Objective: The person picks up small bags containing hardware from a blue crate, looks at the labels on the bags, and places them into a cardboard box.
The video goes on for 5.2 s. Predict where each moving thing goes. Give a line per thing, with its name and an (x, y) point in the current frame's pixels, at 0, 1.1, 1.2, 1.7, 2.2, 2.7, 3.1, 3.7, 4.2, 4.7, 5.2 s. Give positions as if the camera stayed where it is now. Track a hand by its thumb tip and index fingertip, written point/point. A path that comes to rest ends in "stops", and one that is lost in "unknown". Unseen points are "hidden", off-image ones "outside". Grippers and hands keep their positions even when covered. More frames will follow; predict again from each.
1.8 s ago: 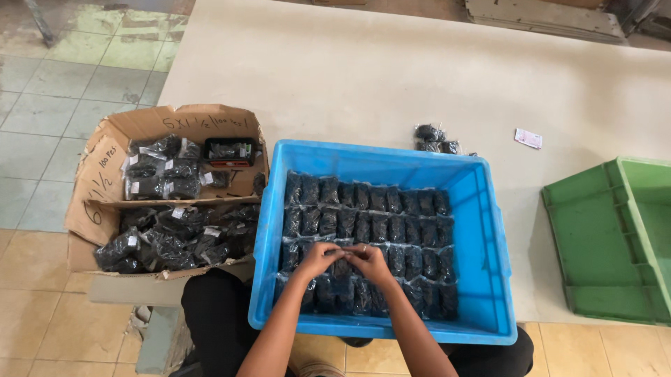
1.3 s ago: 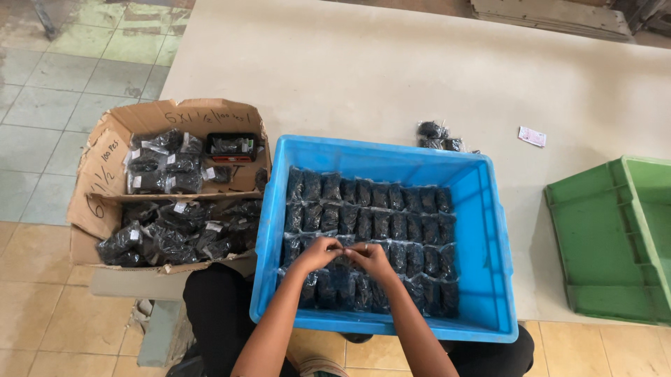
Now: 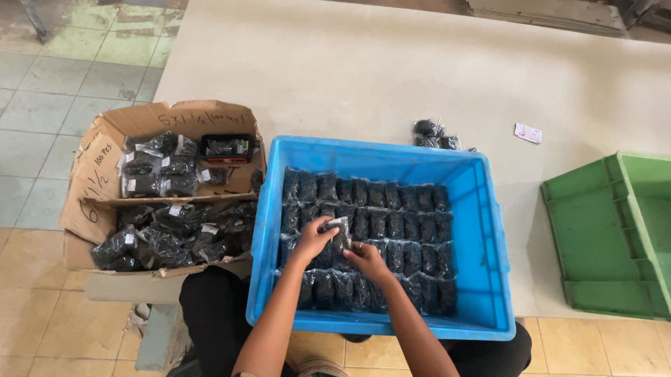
small clear bag of black screws: (339, 235) (346, 189) (347, 188) (341, 183) (345, 186) stops
small clear bag of black screws: hidden hidden hidden hidden hidden hidden (201, 234) (239, 209) (343, 239) (337, 237) (337, 233)
left hand: (338, 229)/(334, 220) (341, 199)/(342, 170) (340, 195)/(341, 169) (333, 198)/(339, 177) (213, 203)/(210, 188) (188, 239)/(191, 227) (183, 249)/(190, 243) (241, 217)/(237, 193) (340, 228)/(344, 229) (318, 219)/(322, 226) (312, 219)/(316, 222)
right hand: (340, 252)/(340, 246) (344, 197)/(348, 174) (344, 196)/(348, 173) (338, 206)/(347, 165) (219, 208)/(215, 190) (212, 235)/(213, 231) (206, 233)/(211, 228) (253, 195)/(254, 205) (353, 224)/(353, 238) (346, 249)/(354, 233) (338, 259)/(342, 245)

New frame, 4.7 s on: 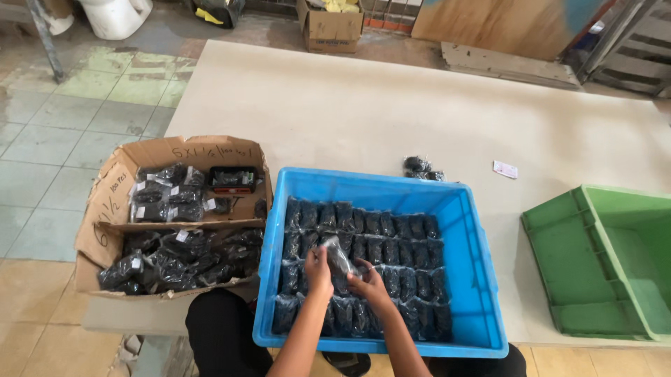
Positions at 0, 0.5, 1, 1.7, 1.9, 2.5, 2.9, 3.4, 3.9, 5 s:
small clear bag of black screws: (339, 264) (338, 260) (337, 263) (343, 273) (345, 273) (347, 278) (338, 266) (334, 263) (335, 274) (348, 269)
left hand: (321, 247)/(325, 253) (315, 246)/(319, 249) (326, 246)/(325, 253) (352, 285)/(339, 263) (359, 291)/(342, 263) (353, 298)/(346, 286) (354, 283)/(342, 278) (347, 272)/(338, 268) (346, 278)/(339, 277) (300, 249)/(310, 240)
right hand: (348, 275)/(354, 261) (340, 285)/(344, 272) (343, 280)/(343, 275) (347, 273)/(350, 272) (347, 274)/(351, 274) (350, 273)/(355, 281) (353, 263)/(349, 259) (339, 288)/(341, 283) (331, 288)/(336, 272) (350, 266)/(349, 263)

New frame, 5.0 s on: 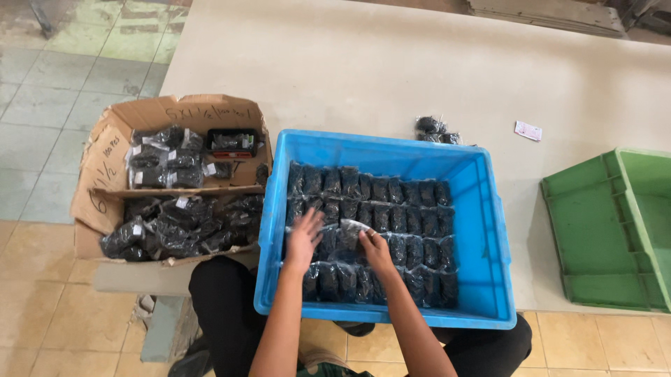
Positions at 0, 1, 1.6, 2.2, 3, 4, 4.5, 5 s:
small clear bag of black screws: (352, 236) (352, 241) (342, 240) (347, 243) (340, 228) (346, 241) (375, 199) (365, 181)
left hand: (302, 215)/(313, 206) (335, 227)/(332, 239) (354, 259)/(346, 245) (352, 266)/(341, 230) (350, 243)/(334, 225) (358, 235)/(347, 229) (372, 218)/(371, 193) (360, 192)/(360, 174)
right hand: (355, 232)/(354, 229) (365, 230)/(365, 228) (355, 232)/(354, 232) (349, 245)/(364, 215) (340, 254)/(343, 238) (339, 270)/(347, 226) (371, 217)/(380, 179) (365, 194)/(366, 170)

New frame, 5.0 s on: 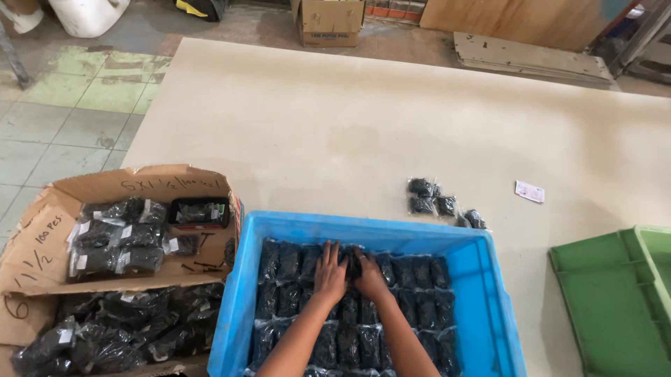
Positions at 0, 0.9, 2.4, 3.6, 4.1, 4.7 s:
left hand: (346, 281)/(346, 258) (197, 303)/(202, 287) (184, 305)/(188, 298) (308, 353)/(311, 361) (304, 355)/(303, 345) (303, 337)/(296, 328)
right hand: (354, 278)/(355, 247) (203, 296)/(198, 281) (178, 304)/(170, 283) (327, 348)/(329, 323) (349, 340)/(357, 346) (328, 360)/(337, 350)

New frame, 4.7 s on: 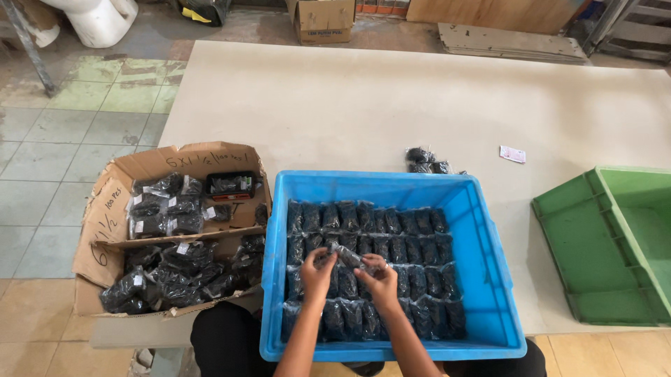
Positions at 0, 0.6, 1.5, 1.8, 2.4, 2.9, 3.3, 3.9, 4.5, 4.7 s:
small clear bag of black screws with white label: (347, 257) (343, 269) (347, 282) (348, 283) (326, 274) (326, 267) (328, 268) (336, 274) (346, 266) (347, 267)
left hand: (335, 254)/(328, 250) (342, 249)/(340, 252) (344, 265)/(345, 265) (348, 267)/(347, 267) (310, 260)/(314, 261) (305, 256)/(307, 256) (304, 256)/(307, 256) (334, 262)/(333, 266) (357, 285)/(347, 276) (352, 287)/(344, 280)
right hand: (356, 272)/(362, 264) (354, 271)/(354, 268) (349, 268)/(348, 264) (354, 269)/(353, 267) (342, 288)/(342, 280) (334, 293)/(342, 266) (337, 288)/(340, 275) (334, 285)/(338, 272) (343, 269)/(348, 264) (341, 277)/(349, 269)

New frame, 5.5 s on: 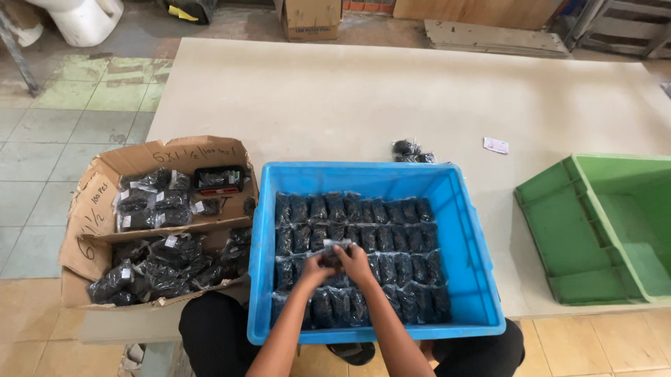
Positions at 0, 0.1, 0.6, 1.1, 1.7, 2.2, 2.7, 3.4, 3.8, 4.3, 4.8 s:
left hand: (342, 271)/(335, 261) (347, 266)/(337, 256) (342, 260)/(332, 258) (339, 259)/(332, 256) (341, 256)/(335, 262) (341, 253)/(334, 262) (333, 254)/(328, 262) (342, 252)/(334, 251) (341, 245)/(328, 246) (341, 255)/(325, 242) (324, 245)/(326, 248)
right hand: (332, 247)/(339, 254) (336, 239)/(343, 247) (332, 244)/(334, 244) (325, 265)/(329, 252) (332, 277)/(337, 258) (332, 278)/(337, 252) (333, 280)/(337, 254) (342, 272)/(348, 255) (339, 274)/(333, 265) (330, 275)/(334, 258) (333, 279)/(339, 263)

